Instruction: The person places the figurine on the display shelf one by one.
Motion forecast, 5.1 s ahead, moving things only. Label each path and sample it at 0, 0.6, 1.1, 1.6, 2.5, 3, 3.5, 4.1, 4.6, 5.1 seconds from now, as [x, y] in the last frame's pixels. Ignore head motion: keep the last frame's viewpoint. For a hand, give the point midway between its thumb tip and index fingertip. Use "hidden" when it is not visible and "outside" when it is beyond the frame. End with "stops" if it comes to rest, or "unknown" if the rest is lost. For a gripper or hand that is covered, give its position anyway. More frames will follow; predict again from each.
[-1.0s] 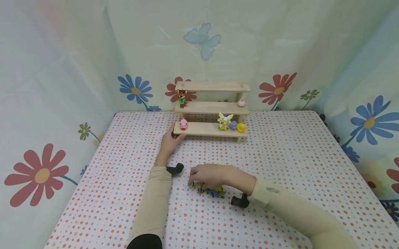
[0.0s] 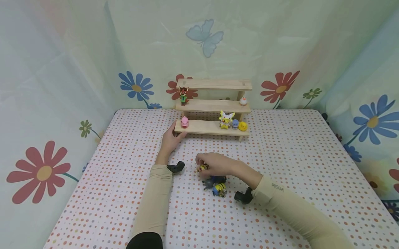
small yellow and brown figurine: [202, 167] [205, 157] [206, 160] [204, 149] [198, 121] [195, 123] stops
right hand: [207, 171] [209, 160] [212, 162] [210, 149] [205, 118] [203, 119] [201, 119] [208, 132] [212, 181] [214, 184]

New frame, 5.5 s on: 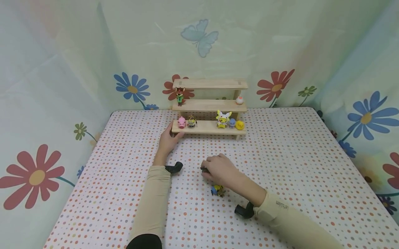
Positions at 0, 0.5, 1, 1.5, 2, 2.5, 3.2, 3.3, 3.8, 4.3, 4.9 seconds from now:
dark gray figurine with pointed ears: [205, 169] [207, 158] [205, 158] [205, 146] [203, 121] stops
right hand: [211, 172] [212, 159] [211, 160] [210, 146] [210, 123] [209, 121] [207, 121] [207, 121] [206, 120] [214, 123] [224, 167]

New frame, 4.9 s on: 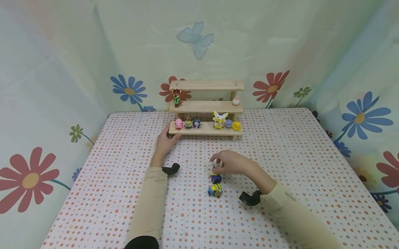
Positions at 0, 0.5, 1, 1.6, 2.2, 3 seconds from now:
yellow minion figurine in navy clothes: [216, 177] [215, 176] [215, 168] [214, 160] [225, 103] [226, 102]
right hand: [220, 167] [220, 174] [220, 169] [220, 157] [233, 103] [234, 100]

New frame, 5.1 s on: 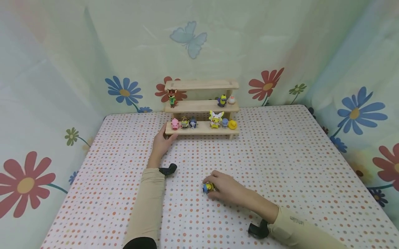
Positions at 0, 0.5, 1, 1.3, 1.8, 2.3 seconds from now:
yellow minion figurine in blue overalls: [208, 187] [222, 163] [222, 162] [220, 150] [214, 100] [212, 98]
right hand: [214, 189] [226, 166] [229, 164] [228, 151] [222, 103] [219, 99]

